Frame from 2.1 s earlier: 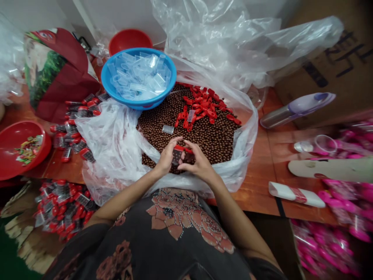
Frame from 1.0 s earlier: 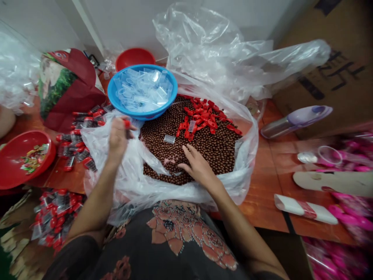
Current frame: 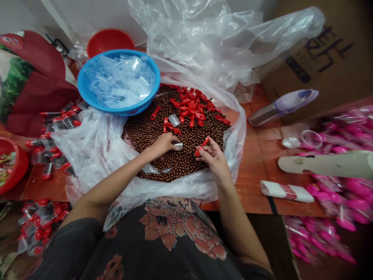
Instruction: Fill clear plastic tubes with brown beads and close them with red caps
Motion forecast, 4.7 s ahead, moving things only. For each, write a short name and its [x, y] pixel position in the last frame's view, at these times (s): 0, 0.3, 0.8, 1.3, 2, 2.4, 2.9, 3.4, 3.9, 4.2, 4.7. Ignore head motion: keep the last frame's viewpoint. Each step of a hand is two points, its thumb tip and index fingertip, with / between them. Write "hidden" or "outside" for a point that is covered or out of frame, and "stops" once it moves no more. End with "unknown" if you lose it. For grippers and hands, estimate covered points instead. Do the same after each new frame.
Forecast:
clear plastic tube: [178, 146] [191, 146] [192, 148] [182, 152] [183, 157] [179, 156] [181, 158] [179, 160] [180, 166] [177, 167] [173, 168]
red plastic cap: [202, 147] [214, 150] [209, 146] [185, 146] [196, 153] [185, 153] [187, 154] [183, 153] [183, 161] [180, 159] [177, 160]
left hand: [178, 149]/[180, 142] [191, 151]/[193, 144] [191, 150]/[188, 145] [185, 158]/[188, 151] [185, 164]/[187, 154] [180, 161]/[183, 151] [183, 161]/[185, 151] [182, 162]/[181, 154] [180, 151]/[185, 153] [179, 152]/[182, 148] [174, 149]/[180, 148]
right hand: [201, 149]/[207, 135] [213, 151]/[215, 140] [207, 151]/[206, 143] [191, 153]/[190, 144] [196, 155]/[201, 151] [192, 160]/[186, 154] [193, 159]/[192, 151] [176, 169]/[185, 149] [173, 172]/[178, 152] [181, 161]/[177, 155] [177, 167]/[173, 158]

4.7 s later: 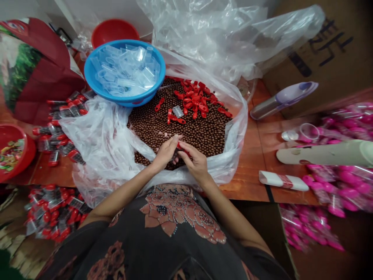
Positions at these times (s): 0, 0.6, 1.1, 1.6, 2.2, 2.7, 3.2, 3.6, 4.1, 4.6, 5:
clear plastic tube: [178, 112] [178, 112] [178, 112] [178, 112] [182, 117] [181, 135] [198, 124] [200, 123] [197, 128] [192, 134] [192, 134]
red plastic cap: [180, 121] [180, 121] [180, 121] [180, 121] [193, 134] [207, 141] [211, 141] [217, 137] [224, 130] [204, 127] [198, 128]
left hand: [179, 136]/[184, 138] [179, 135]/[187, 142] [176, 139]/[181, 147] unknown
right hand: [181, 153]/[177, 145] [173, 163]/[180, 138] [171, 159]/[175, 146] [180, 131]/[176, 124] [194, 139]/[193, 134] [207, 144]/[207, 138] [210, 143]/[211, 140] [214, 139]/[219, 132] [219, 130]/[224, 127] [208, 130]/[208, 121] [204, 133]/[202, 125]

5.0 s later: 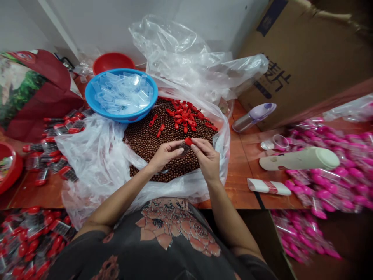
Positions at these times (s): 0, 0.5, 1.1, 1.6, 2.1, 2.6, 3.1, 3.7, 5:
clear plastic tube: [184, 147] [184, 149] [177, 152] [177, 152] [177, 153] [175, 159] [174, 165] [166, 168] [73, 121]
red plastic cap: [189, 142] [196, 144] [182, 142] [180, 146] [179, 147] [184, 153] [177, 156] [166, 160] [74, 112]
left hand: [184, 150]/[188, 142] [180, 151]/[183, 144] [174, 147]/[179, 146] [177, 148]/[181, 145] [176, 149]/[180, 145] [178, 151]/[181, 150] [174, 147]/[180, 159] [166, 151]/[167, 161] [70, 100]/[65, 96]
right hand: [193, 146]/[191, 138] [199, 144]/[196, 138] [187, 143]/[183, 137] [181, 151]/[179, 140] [177, 157]/[178, 142] [186, 153]/[189, 141] [168, 169]/[175, 147] [163, 173]/[165, 156] [164, 168]/[160, 152]

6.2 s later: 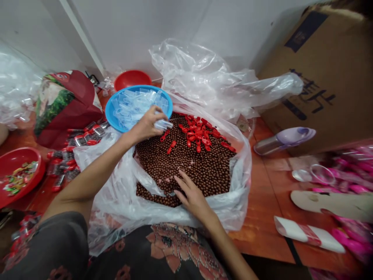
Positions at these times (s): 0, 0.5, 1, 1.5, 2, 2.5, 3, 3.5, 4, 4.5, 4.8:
clear plastic tube: [165, 124] [171, 163] [175, 167] [196, 154] [196, 155] [193, 161] [178, 189] [190, 188] [191, 151] [210, 155] [174, 152]
red plastic cap: hidden hidden hidden hidden hidden [210, 147] [200, 177] [195, 177] [195, 146] [219, 149] [180, 142]
left hand: [161, 131]/[168, 122] [162, 160]/[165, 154] [176, 168]/[178, 165] [197, 156]/[195, 155] [201, 156]/[201, 154] [195, 167]/[194, 159] [177, 193]/[178, 184] [191, 190]/[192, 178] [193, 152]/[193, 148] [212, 158]/[213, 150] [177, 152]/[178, 145]
right hand: [178, 190]/[174, 176] [187, 184]/[183, 176] [210, 167]/[205, 160] [216, 165]/[210, 157] [219, 157]/[213, 148] [207, 148]/[208, 140] [201, 186]/[203, 169] [203, 183]/[199, 175] [203, 153]/[197, 146] [236, 164]/[222, 151] [174, 167]/[180, 138]

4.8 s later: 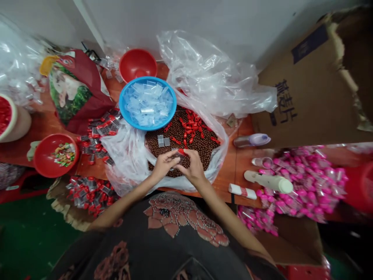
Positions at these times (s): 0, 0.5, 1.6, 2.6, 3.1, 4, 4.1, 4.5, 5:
clear plastic tube: [178, 156] [167, 164] [192, 177] [172, 174] [171, 174] hidden hidden hidden hidden
red plastic cap: [181, 151] [168, 157] [194, 170] [172, 168] [171, 168] hidden hidden hidden hidden
clear plastic tube: [176, 151] [176, 151] [176, 151] [176, 151] [176, 151] [176, 151] [176, 151] [177, 151] [189, 157]
left hand: [179, 159]/[180, 151] [168, 148]/[176, 151] [194, 160]/[199, 162] [170, 160]/[176, 162] [170, 161]/[174, 160] [105, 118]/[110, 119] [110, 119]/[109, 118] [178, 154]/[180, 150] [190, 160]/[192, 155]
right hand: [177, 164]/[182, 149] [163, 170]/[165, 155] [190, 183]/[193, 166] [169, 181]/[172, 169] [167, 179]/[170, 164] [177, 168]/[173, 165] [178, 166]/[175, 163] [191, 158]/[188, 156] [204, 161]/[199, 159]

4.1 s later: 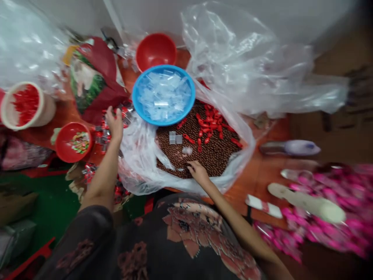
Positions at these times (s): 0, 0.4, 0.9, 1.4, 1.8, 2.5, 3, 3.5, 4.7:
clear plastic tube: [187, 151] [191, 151] [203, 158] [207, 160] [196, 159] [198, 159] [208, 164] [221, 172] [220, 178]
red plastic cap: hidden hidden hidden hidden [207, 149] [211, 157] [223, 167] [227, 170] [230, 173]
left hand: [122, 111]/[121, 110] [191, 154]/[193, 150] [204, 162]/[207, 157] [209, 164]/[209, 159] [198, 164]/[198, 160] [197, 163]/[198, 157] [215, 170]/[215, 165] [229, 175]/[223, 170] [225, 163]/[227, 160]
right hand: [191, 167]/[187, 164] [206, 160]/[202, 157] [221, 166]/[216, 162] [221, 164]/[218, 160] [207, 149]/[204, 147] [212, 155]/[213, 148] [221, 170]/[225, 169] [232, 176]/[230, 167] [218, 186]/[227, 167]

